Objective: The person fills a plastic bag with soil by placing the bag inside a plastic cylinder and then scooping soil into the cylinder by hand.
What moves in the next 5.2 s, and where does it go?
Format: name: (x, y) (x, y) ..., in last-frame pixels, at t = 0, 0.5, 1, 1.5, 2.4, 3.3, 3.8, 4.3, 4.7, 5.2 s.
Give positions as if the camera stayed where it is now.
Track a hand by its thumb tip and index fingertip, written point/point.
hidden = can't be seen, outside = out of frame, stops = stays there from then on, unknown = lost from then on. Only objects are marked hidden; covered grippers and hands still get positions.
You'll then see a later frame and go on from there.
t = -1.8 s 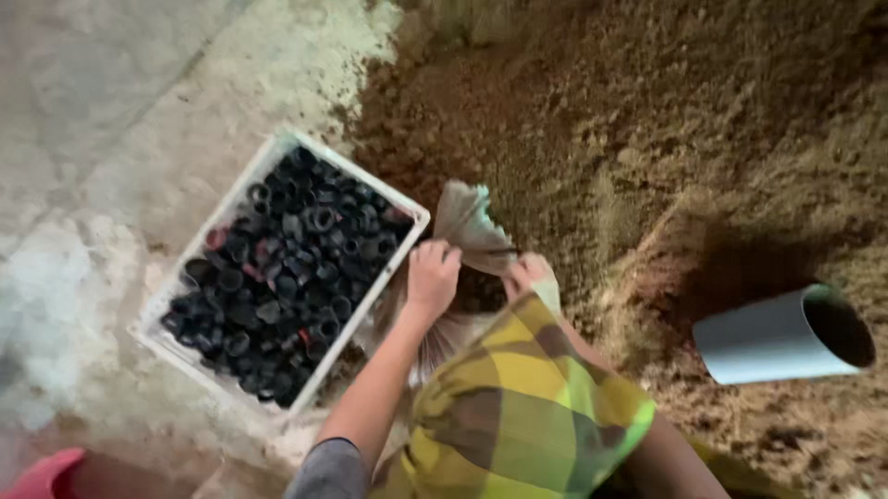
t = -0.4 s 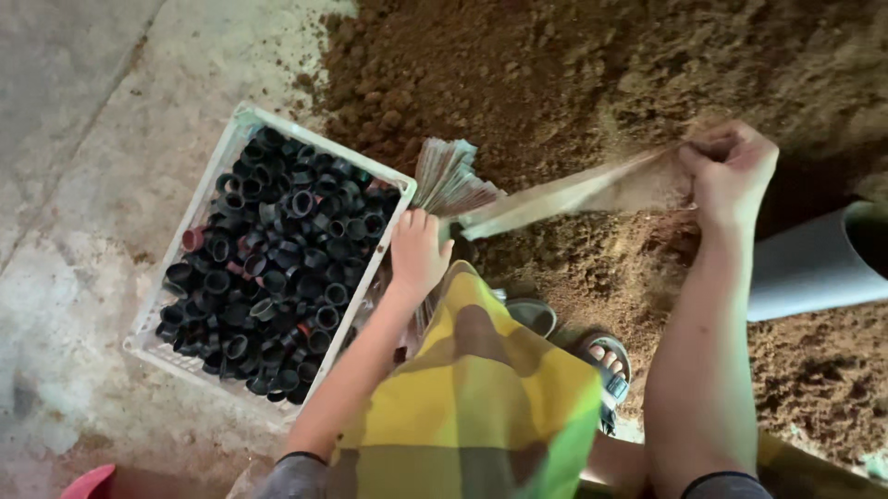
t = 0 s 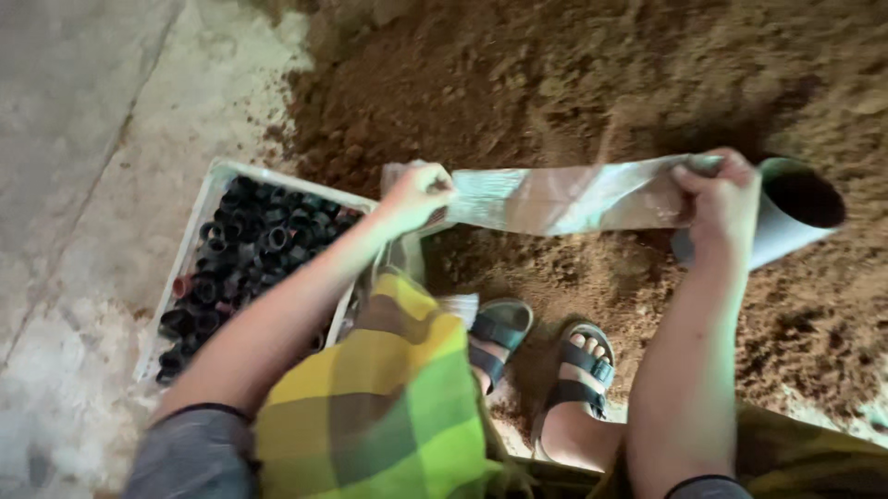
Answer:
clear plastic bag: (572, 198) (553, 231) (567, 257) (608, 300) (618, 341) (634, 313) (614, 312) (610, 317) stops
gray-blue plastic cylinder: (774, 216) (774, 216) (774, 216) (774, 216) (774, 216) (774, 216) (774, 216) (768, 223) (765, 222) (813, 206)
left hand: (457, 197)/(451, 193) (483, 235)/(467, 209) (491, 227)/(480, 216) (535, 261)/(522, 244) (579, 300)/(577, 303) (637, 269)/(640, 264) (618, 283)/(620, 259) (646, 288)/(627, 246) (633, 272)/(643, 257) (623, 268)/(648, 259)
right hand: (670, 171)/(691, 165) (641, 262)/(667, 268) (626, 250)/(629, 241) (563, 279)/(563, 281) (604, 311)/(603, 305) (684, 282)/(686, 300) (648, 294)/(666, 265) (719, 242)/(798, 257) (707, 235)/(798, 242) (760, 219)/(849, 240)

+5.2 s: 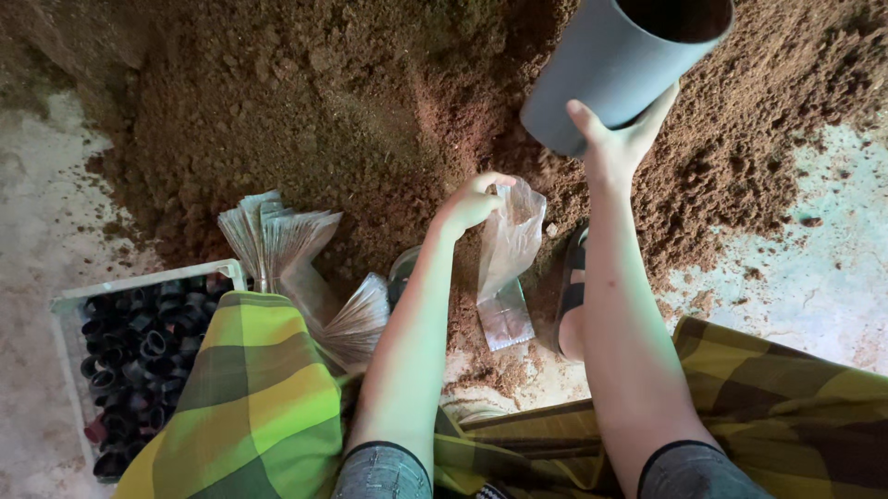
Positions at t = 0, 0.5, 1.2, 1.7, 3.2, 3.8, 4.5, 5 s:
clear plastic bag: (506, 263) (506, 266) (503, 287) (501, 293) (494, 302) (496, 309) stops
gray-blue plastic cylinder: (620, 62) (558, 94) (500, 135) (502, 143) (502, 155) stops
left hand: (491, 207)/(516, 182) (494, 210)/(502, 198) (497, 159)/(481, 160) (517, 176)/(484, 167) (514, 192)/(474, 172) (520, 200)/(479, 178) (479, 229)/(469, 230) (468, 221)/(472, 228)
right hand: (575, 103)/(677, 77) (572, 86)/(566, 89) (501, 139)/(529, 127) (530, 234)/(532, 219) (504, 233)/(512, 232) (505, 224)/(516, 227) (502, 222)/(516, 222) (504, 218)/(517, 218)

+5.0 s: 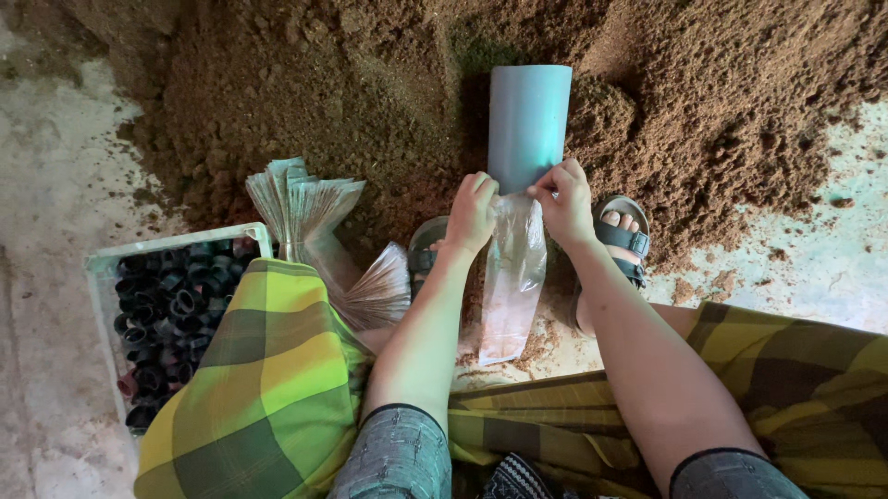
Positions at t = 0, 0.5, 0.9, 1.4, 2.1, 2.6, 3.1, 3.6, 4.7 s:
clear plastic bag: (512, 279) (513, 280) (516, 280) (520, 275) (517, 271) (515, 265) (517, 259) (509, 253) (503, 252)
gray-blue plastic cylinder: (529, 128) (529, 129) (530, 129) (532, 120) (528, 118) (528, 113) (529, 107) (522, 103) (521, 102)
left hand: (490, 189)/(494, 196) (490, 199)/(494, 198) (492, 193)/(498, 198) (509, 176)/(492, 155) (530, 170)/(486, 137) (524, 167)/(487, 133) (524, 165)/(489, 128) (513, 163)/(521, 168) (502, 167)/(496, 174)
right hand: (526, 186)/(539, 186) (525, 185)/(539, 190) (528, 185)/(542, 190) (533, 170)/(549, 174) (554, 191)/(563, 178) (555, 179)/(559, 182) (567, 171)/(565, 174) (555, 169)/(549, 175) (541, 167)/(540, 167)

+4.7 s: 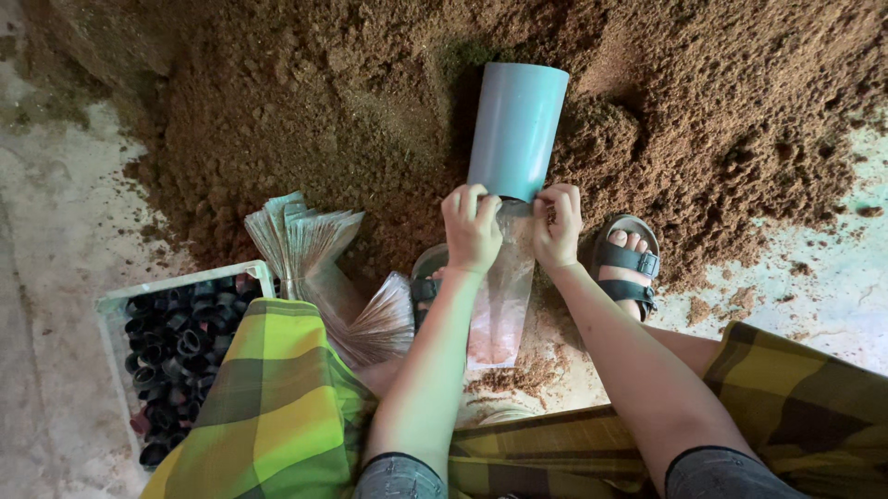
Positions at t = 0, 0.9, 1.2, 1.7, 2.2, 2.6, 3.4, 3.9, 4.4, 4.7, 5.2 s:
clear plastic bag: (505, 286) (506, 288) (505, 291) (502, 292) (501, 289) (527, 285) (519, 282) (516, 280) (543, 284) (553, 289) (542, 284)
gray-blue plastic cylinder: (516, 132) (523, 130) (522, 128) (518, 131) (518, 130) (529, 127) (528, 124) (524, 121) (530, 110) stops
left hand: (500, 198)/(494, 206) (528, 199)/(515, 206) (530, 196)/(520, 200) (491, 195)/(491, 195) (475, 194)/(472, 200) (497, 194)/(491, 200) (490, 183)/(486, 180) (505, 181)/(483, 170) (538, 165)/(517, 166) (556, 158)/(502, 159) (548, 156)/(502, 150)
right hand: (541, 197)/(540, 197) (540, 194)/(546, 195) (539, 195)/(537, 191) (527, 185)/(533, 192) (528, 187)/(533, 193) (550, 179)/(557, 184) (545, 179)/(547, 180) (522, 170)/(559, 166) (523, 159)/(571, 130) (569, 143)/(576, 135) (563, 168)/(574, 169)

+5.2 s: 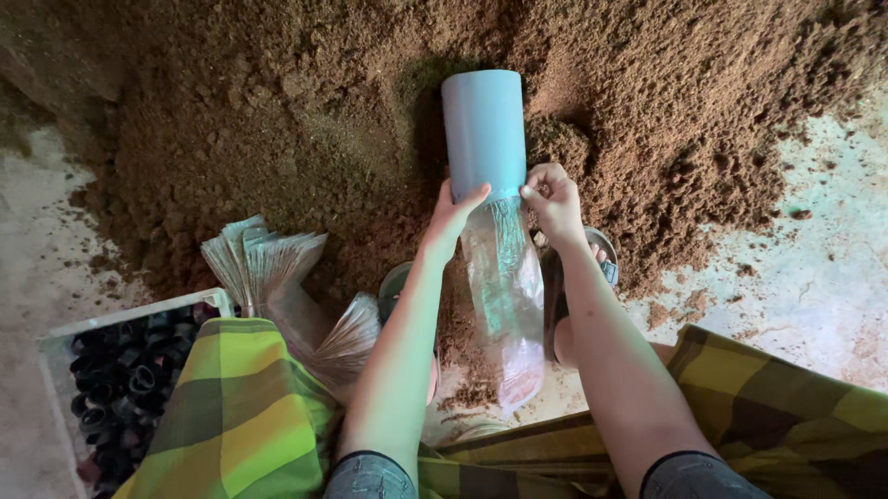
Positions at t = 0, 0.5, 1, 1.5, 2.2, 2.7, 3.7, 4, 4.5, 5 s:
clear plastic bag: (505, 301) (493, 319) (485, 327) (498, 319) (491, 317) (494, 311) (512, 344) (504, 366) (557, 388) (545, 398)
gray-blue plastic cylinder: (484, 136) (486, 151) (477, 168) (475, 163) (473, 159) (472, 155) (481, 185) (475, 212) (523, 297) (513, 310)
left hand: (501, 177)/(460, 171) (503, 205)/(463, 180) (491, 210)/(459, 185) (482, 201)/(453, 179) (491, 188)/(451, 170) (504, 207)/(448, 171) (508, 252)/(451, 200) (501, 286)/(452, 219) (548, 366)/(496, 314) (539, 376)/(498, 336)
right hand: (520, 187)/(530, 188) (485, 158)/(520, 142) (465, 192)/(502, 155) (518, 202)/(525, 200) (508, 215)/(515, 212) (500, 200)/(516, 180) (483, 267)/(504, 205) (475, 303)/(500, 226) (522, 369)/(544, 303) (529, 369)/(533, 319)

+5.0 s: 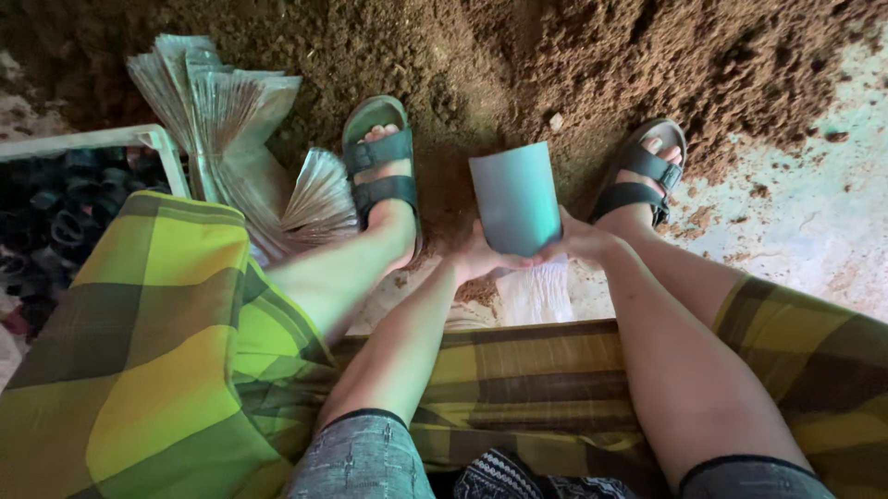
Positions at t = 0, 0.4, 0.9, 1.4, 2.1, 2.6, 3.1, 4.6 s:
clear plastic bag: (536, 294) (522, 282) (516, 263) (514, 265) (511, 260) (520, 259) (523, 257) (507, 280)
gray-blue plastic cylinder: (516, 200) (506, 173) (504, 130) (502, 143) (526, 129) (508, 139) (510, 128) (501, 192)
left hand: (535, 270)/(492, 229) (520, 240)/(486, 202) (509, 196)/(479, 164) (504, 210)/(473, 164) (508, 214)/(483, 131) (495, 216)/(473, 132) (497, 211)/(476, 121) (505, 271)/(464, 208)
right hand: (526, 262)/(535, 213) (501, 238)/(513, 190) (491, 197)/(515, 164) (496, 224)/(516, 165) (507, 221)/(554, 120) (506, 220)/(542, 140) (512, 214)/(553, 124) (509, 265)/(532, 195)

